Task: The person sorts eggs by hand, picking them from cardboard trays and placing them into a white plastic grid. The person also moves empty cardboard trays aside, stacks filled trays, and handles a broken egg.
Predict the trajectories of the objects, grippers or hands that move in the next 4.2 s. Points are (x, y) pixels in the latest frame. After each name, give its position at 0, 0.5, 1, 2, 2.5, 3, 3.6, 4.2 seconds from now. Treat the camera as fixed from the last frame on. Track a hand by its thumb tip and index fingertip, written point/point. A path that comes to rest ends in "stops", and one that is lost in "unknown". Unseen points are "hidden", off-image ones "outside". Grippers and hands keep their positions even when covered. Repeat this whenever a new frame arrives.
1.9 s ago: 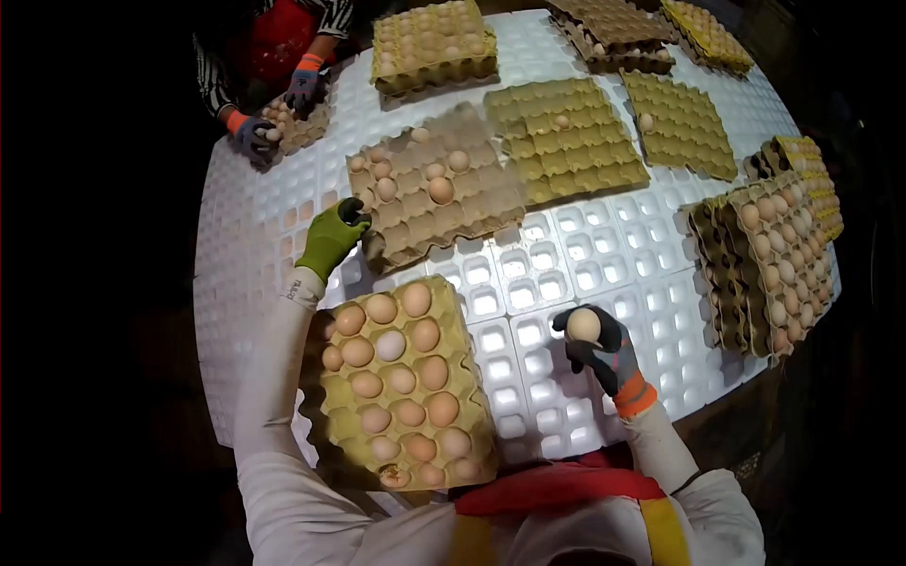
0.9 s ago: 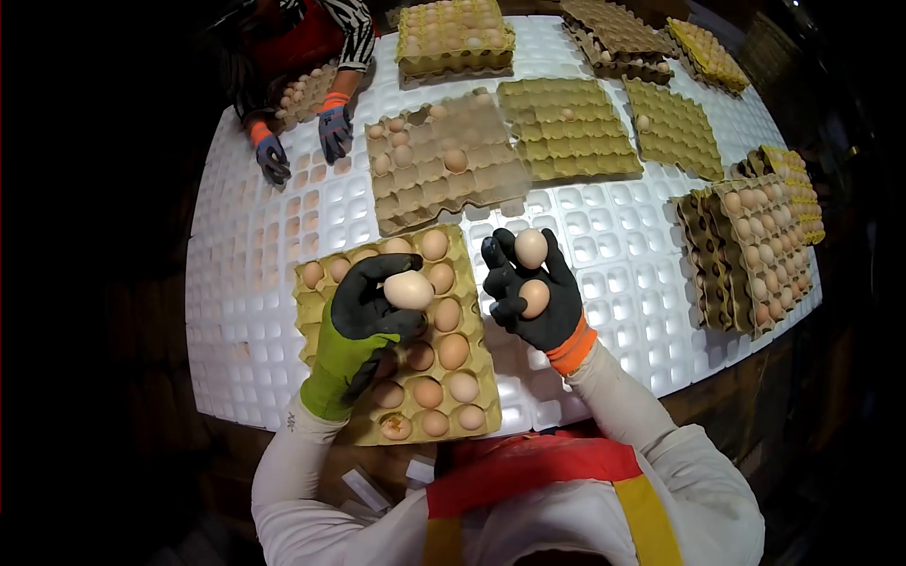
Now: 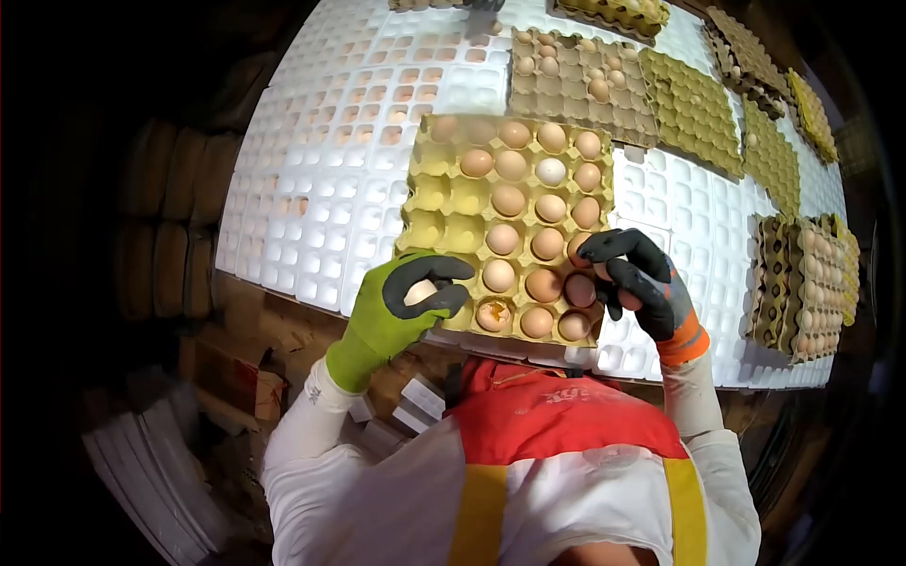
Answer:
pale egg: (603, 269) hidden hidden (284, 174) (279, 187) (298, 154) hidden hidden
pale egg: (420, 293) (320, 276) (267, 266) hidden hidden hidden hidden hidden
small brown egg: (630, 299) hidden hidden (295, 192) (290, 194) (287, 214) (722, 168) (698, 117)
light brown egg: (501, 239) (502, 238) (285, 236) (286, 157) hidden hidden hidden hidden
left hand: (457, 297)/(463, 274) (509, 300)/(511, 259) (262, 247)/(270, 228) (275, 166)/(275, 150) (278, 199)/(278, 176) (294, 165)/(291, 149) (319, 204)/(316, 185) (350, 236)/(352, 216)
right hand: (614, 261)/(598, 255) (544, 255)/(538, 228) (494, 241)/(502, 204) (281, 193)/(285, 161) (295, 170)/(284, 176) (276, 208)/(284, 203) (723, 167)/(728, 167) (701, 138)/(699, 132)

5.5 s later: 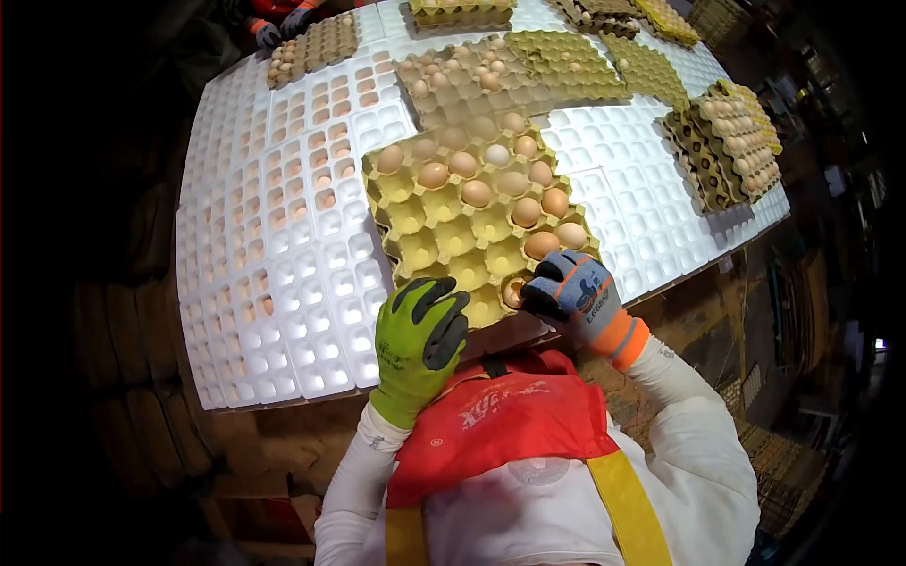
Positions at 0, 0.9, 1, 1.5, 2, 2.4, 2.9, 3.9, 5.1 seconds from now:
brown egg: hidden (548, 284) (545, 285) (547, 289) (573, 236) (613, 231) (607, 223) (594, 206) hidden
brown egg: (541, 246) (541, 246) (541, 246) (541, 246) (541, 246) (588, 190) (583, 185) (573, 175) hidden
left hand: (457, 322)/(461, 295) (491, 206)/(487, 185) (490, 202)/(484, 178) (493, 206)/(492, 182) (488, 188)/(484, 167) (433, 189)/(424, 151) (439, 183)/(435, 146) (391, 164)/(381, 157) (240, 381)/(222, 368)
right hand: (534, 304)/(535, 294) (568, 287)/(563, 267) (566, 285)/(557, 268) (568, 284)/(560, 270) (574, 247)/(566, 212) (601, 201)/(571, 180) (540, 216)/(531, 197) (576, 159)/(548, 166) (265, 371)/(253, 355)

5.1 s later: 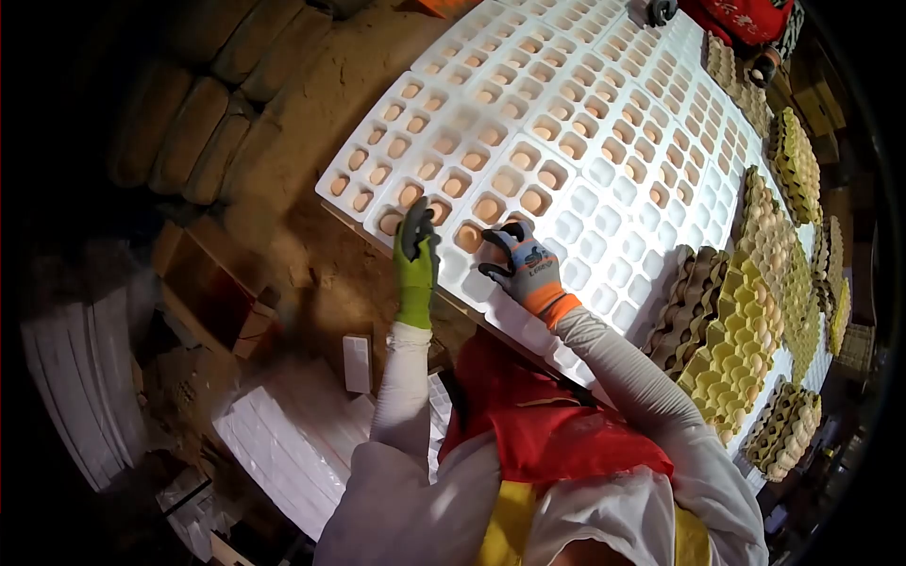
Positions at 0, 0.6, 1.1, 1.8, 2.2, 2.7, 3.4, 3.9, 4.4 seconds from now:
olive green cardboard egg tray: (801, 304) (801, 304) (801, 304) (801, 304) (801, 304) (801, 304) (792, 291) (821, 319) (825, 275)
small brown egg: (796, 301) (796, 301) (796, 301) (796, 301) (796, 301) (796, 301) (796, 301) (825, 324) (825, 289)
light brown egg: (726, 437) (726, 437) (726, 437) (734, 441) (743, 438) (791, 352) (785, 296) (812, 330) (790, 309)
left hand: (436, 235)/(430, 200) (435, 242)/(439, 219) (521, 252)/(519, 224) (746, 376)/(756, 361) (759, 389)/(773, 377) (766, 383)/(778, 373) (767, 385)/(779, 371) (796, 377)/(808, 366) (822, 354)/(832, 343)
right hand: (487, 263)/(490, 234) (482, 304)/(485, 275) (764, 435)/(782, 426) (732, 452)/(745, 442) (744, 449)/(752, 428) (792, 350)/(794, 343) (794, 321)/(784, 317) (813, 354)/(816, 340) (808, 364)/(831, 346)

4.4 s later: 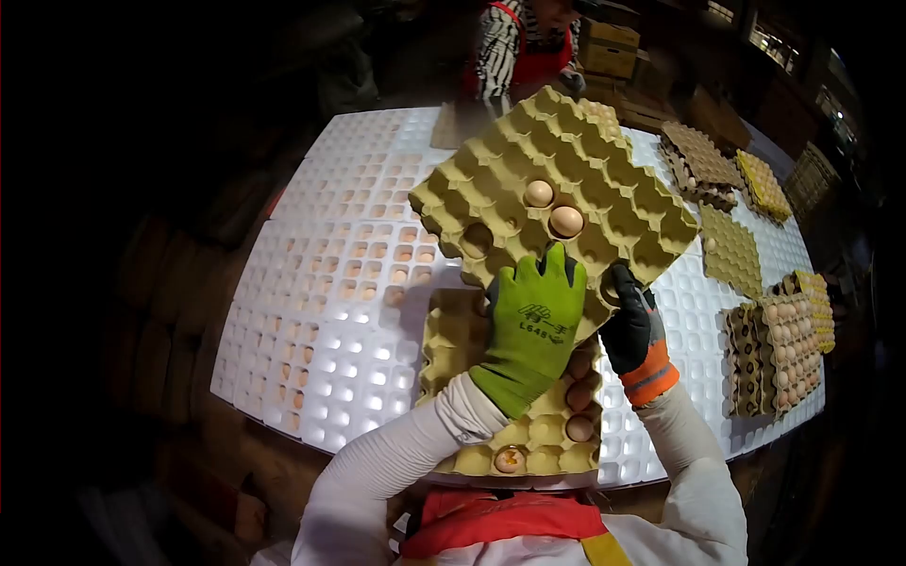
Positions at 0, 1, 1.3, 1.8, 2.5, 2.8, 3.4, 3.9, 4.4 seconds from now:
olive green cardboard egg tray: (555, 209) (345, 222) stops
small brown egg: (566, 221) (353, 217) (357, 210) stops
light brown egg: (586, 275) (313, 334) (333, 337) (355, 342) stops
pale egg: (579, 427) (579, 427) (579, 427) (579, 427) (623, 422) (630, 383) (629, 369) (628, 357) (585, 343)
light brown egg: (552, 366) (552, 366) (552, 366) (552, 366) (552, 366) (553, 367) (554, 369) (546, 357) (444, 331)
left hand: (562, 296)/(562, 270) (297, 346)/(288, 320) (319, 348)/(312, 326) (348, 342)/(344, 322) (579, 418)/(592, 398) (583, 379)/(581, 371) (559, 380)/(564, 356) (552, 361)/(556, 337) (447, 307)/(458, 293)
right hand: (612, 310)/(610, 264) (387, 191)/(390, 194) (435, 214)/(441, 186) (655, 413)/(660, 386) (611, 441)/(627, 410) (610, 389)/(614, 368) (584, 377)/(591, 353) (605, 366)/(600, 334) (562, 345)/(557, 321)

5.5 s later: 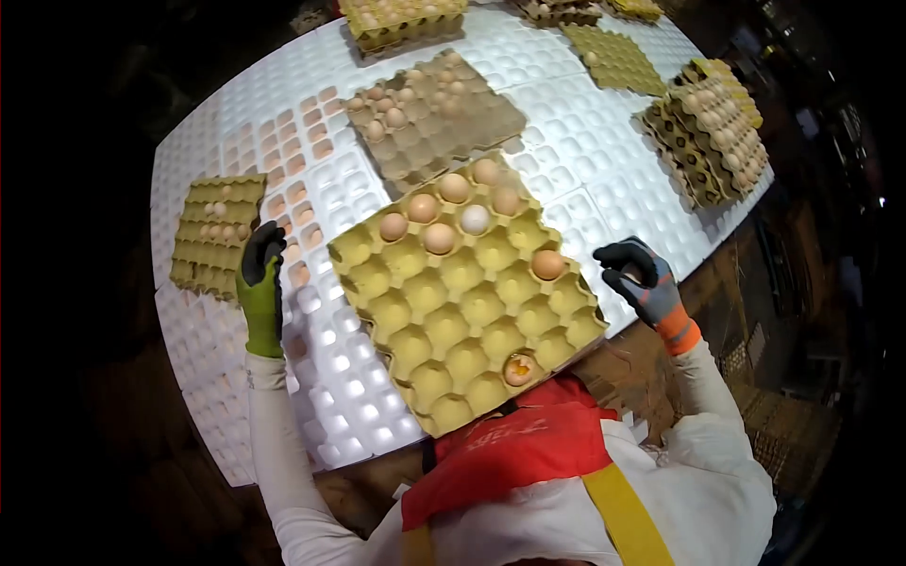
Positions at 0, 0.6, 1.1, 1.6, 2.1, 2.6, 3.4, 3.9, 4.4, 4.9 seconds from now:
pale egg: (631, 275) (612, 214) (593, 200) (575, 187) hidden hidden (560, 232) (334, 365) hidden hidden
brown egg: (546, 265) (579, 205) (566, 190) (553, 176) hidden hidden hidden hidden hidden hidden
white egg: (474, 219) (427, 229) (378, 241) hidden hidden hidden hidden hidden hidden hidden
brown egg: (439, 238) (439, 238) (439, 238) (439, 238) (439, 238) (436, 238) (519, 184) (317, 331) (295, 402) hidden
brown egg: (423, 208) (423, 208) (423, 208) (423, 208) (423, 208) hidden hidden (286, 385) (306, 452) (309, 396)
left hand: (275, 252)/(272, 228) (488, 236)/(485, 208) (394, 207)/(395, 197) (509, 205)/(493, 165) (229, 257)/(216, 258) (401, 241)/(388, 215) (431, 220)/(416, 202) (285, 402)/(264, 403) (296, 465)/(278, 459) (316, 428)/(297, 414)
right hand: (604, 283)/(599, 259) (590, 226)/(566, 197) (523, 212)/(510, 178) (541, 203)/(534, 172) (474, 242)/(452, 215) (453, 241)/(442, 211) (540, 224)/(519, 177) (306, 354)/(298, 331) (294, 411)/(278, 397) (261, 380)/(249, 377)

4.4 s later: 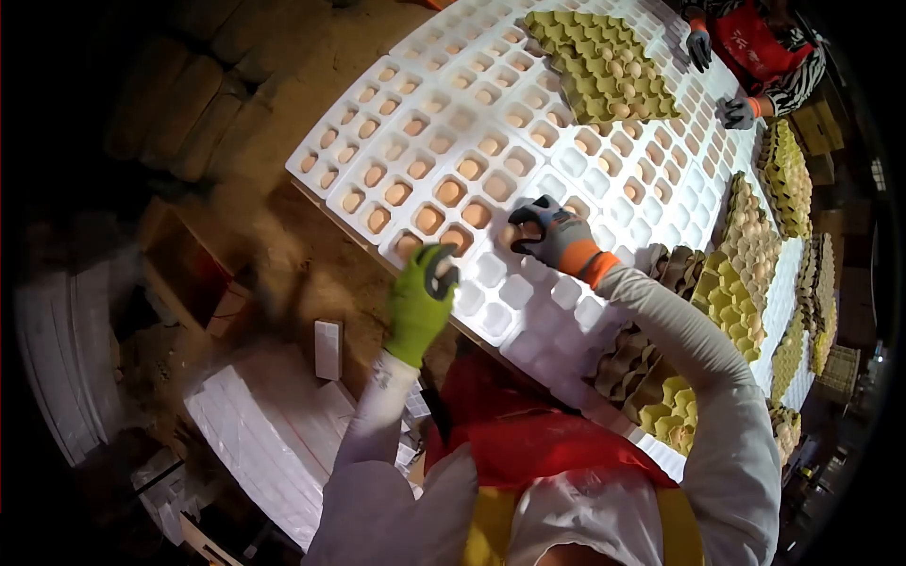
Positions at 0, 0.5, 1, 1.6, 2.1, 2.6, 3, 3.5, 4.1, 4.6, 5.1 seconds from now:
yellow cardboard egg tray: (701, 347) (701, 347) (701, 347) (701, 347) (701, 347) (701, 347) (695, 360) (643, 200) (496, 144) (548, 179) (548, 179)
broken egg: (678, 436) (678, 436) (678, 436) (678, 436) (678, 436) (678, 436) (679, 436) (635, 302) (526, 175) (558, 197) (558, 197)
brown egg: (444, 267) (509, 241) hidden hidden hidden hidden hidden hidden hidden hidden hidden
light brown egg: (754, 326) (754, 326) (754, 326) (705, 265) (631, 197) (554, 198) hidden hidden hidden hidden hidden
light brown egg: (758, 338) (758, 338) (758, 338) (786, 366) (758, 301) hidden hidden hidden hidden hidden hidden
pinkish white egg: hidden hidden hidden hidden hidden hidden hidden (662, 402) (662, 402) (701, 419) (717, 397)
left hand: (452, 275)/(448, 250) (509, 278)/(517, 249) (506, 273)/(518, 254) (751, 340)/(767, 323) (648, 212)/(643, 180) (561, 194)/(565, 173) (645, 387)/(670, 346) (545, 266)/(544, 216) (456, 205)/(422, 185) (633, 407)/(656, 394) (642, 405)/(663, 390)
right hand: (518, 243)/(518, 214) (535, 187)/(528, 168) (722, 253)/(729, 219) (777, 376)/(792, 355) (758, 311)/(752, 278) (687, 205)/(686, 171) (736, 399)/(732, 397) (758, 380)/(765, 351) (685, 433)/(702, 417) (684, 434)/(709, 410) (713, 412)/(718, 385)

